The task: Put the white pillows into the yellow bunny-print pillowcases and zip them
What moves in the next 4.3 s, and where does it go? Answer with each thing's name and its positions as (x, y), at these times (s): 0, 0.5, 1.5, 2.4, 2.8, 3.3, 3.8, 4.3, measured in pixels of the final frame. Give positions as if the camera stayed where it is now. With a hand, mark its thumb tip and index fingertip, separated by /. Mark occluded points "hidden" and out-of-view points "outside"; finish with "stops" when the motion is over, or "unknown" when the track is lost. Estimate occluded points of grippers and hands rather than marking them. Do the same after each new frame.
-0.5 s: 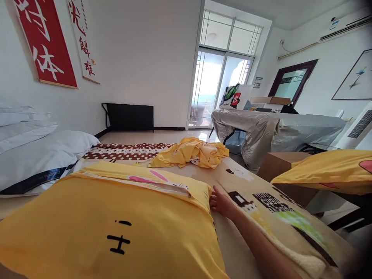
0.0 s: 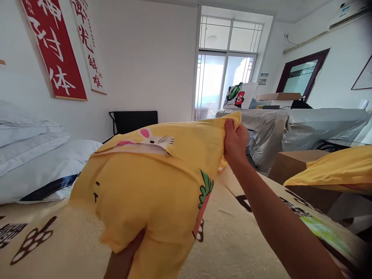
pillow in yellow bunny-print pillowcase: (156, 186) (140, 202) (135, 198) (139, 198) (137, 199) (136, 197) (137, 196) (134, 200)
right hand: (229, 122)/(224, 129) (197, 208)/(197, 211) (190, 197)/(190, 185) (190, 198)/(188, 204) (190, 210)/(185, 205) (162, 223)/(159, 225) (168, 219)/(167, 221) (169, 220)/(174, 227)

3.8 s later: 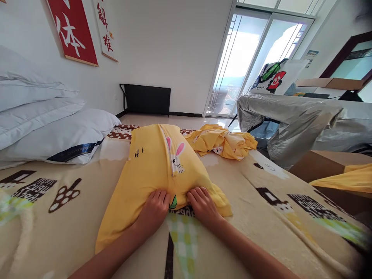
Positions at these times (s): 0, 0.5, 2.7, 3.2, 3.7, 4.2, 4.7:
pillow in yellow bunny-print pillowcase: (159, 172) (157, 175) (199, 162) (181, 178) (164, 193) (160, 188) (166, 168)
left hand: (162, 202)/(166, 206) (160, 210)/(156, 204) (112, 149)/(121, 145) unknown
right hand: (191, 198)/(188, 199) (194, 200)/(198, 207) (283, 168)/(274, 162) unknown

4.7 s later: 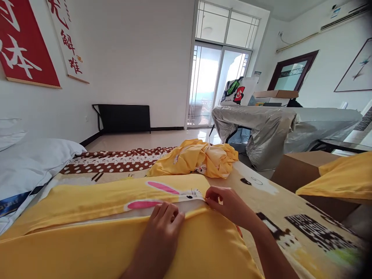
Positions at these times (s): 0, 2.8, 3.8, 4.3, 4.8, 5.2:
pillow in yellow bunny-print pillowcase: (122, 232) (131, 240) (142, 216) stops
left hand: (173, 219)/(182, 221) (202, 205)/(202, 206) (201, 193)/(201, 196) (202, 198)/(202, 196) (201, 195)/(201, 198) (201, 197)/(203, 199)
right hand: (208, 199)/(207, 203) (239, 202)/(240, 207) (211, 196)/(212, 204) (210, 196)/(210, 203) (204, 196)/(205, 202) (209, 197)/(202, 205)

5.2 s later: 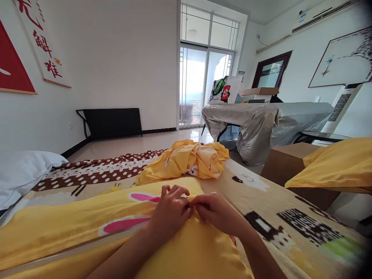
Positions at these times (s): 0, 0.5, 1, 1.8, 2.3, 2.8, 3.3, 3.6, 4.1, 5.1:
pillow in yellow bunny-print pillowcase: (119, 237) (118, 238) (118, 237) (120, 239) (119, 240) (120, 242) (120, 244) (123, 244) (113, 259) (132, 265)
left hand: (190, 205)/(192, 208) (185, 205)/(190, 210) (188, 204)/(190, 206) (188, 206)/(192, 208) (189, 208)/(192, 209) (188, 206)/(191, 208) (186, 204)/(189, 205) (180, 201)/(183, 201) (186, 212)/(187, 212) (169, 201)/(169, 210)
right hand: (197, 205)/(191, 215) (194, 207)/(192, 213) (198, 205)/(195, 209) (198, 206)/(197, 210) (197, 206)/(196, 210) (197, 205)/(196, 209) (195, 203)/(195, 209) (197, 202)/(199, 206) (186, 197)/(186, 203) (188, 191)/(189, 202)

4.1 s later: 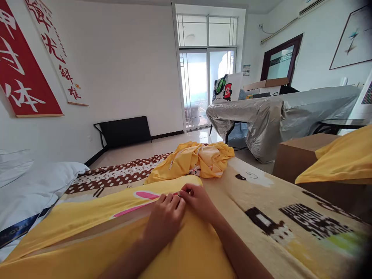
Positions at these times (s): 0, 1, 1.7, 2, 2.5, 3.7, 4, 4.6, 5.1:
pillow in yellow bunny-print pillowcase: (122, 236) (135, 240) (129, 246) (124, 248) (94, 278) outside (35, 240) (144, 203) (141, 204)
left hand: (180, 204)/(181, 205) (164, 195)/(165, 202) (113, 210)/(112, 217) (110, 217)/(111, 226) (99, 232)/(104, 234) (65, 263)/(76, 263) outside (122, 227)/(128, 221) (111, 229)/(118, 233)
right hand: (181, 192)/(181, 197) (182, 187)/(183, 196) (181, 188)/(181, 197) (176, 198)/(176, 207) (110, 235)/(106, 235) (84, 249)/(80, 268) unknown

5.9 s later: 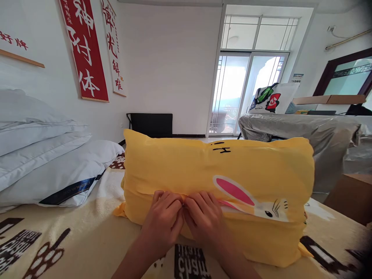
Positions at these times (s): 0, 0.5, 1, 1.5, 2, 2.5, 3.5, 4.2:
left hand: (180, 208)/(184, 216) (174, 206)/(176, 214) (175, 212)/(178, 219) (167, 206)/(170, 213) (152, 201)/(155, 206) (139, 197)/(142, 203) (132, 195)/(136, 198) (138, 191)/(132, 202)
right hand: (189, 205)/(185, 210) (192, 204)/(189, 213) (186, 206)/(186, 213) (189, 204)/(187, 214) (189, 202)/(187, 211) (187, 202)/(186, 209) (152, 195)/(149, 201) (152, 195)/(150, 202)

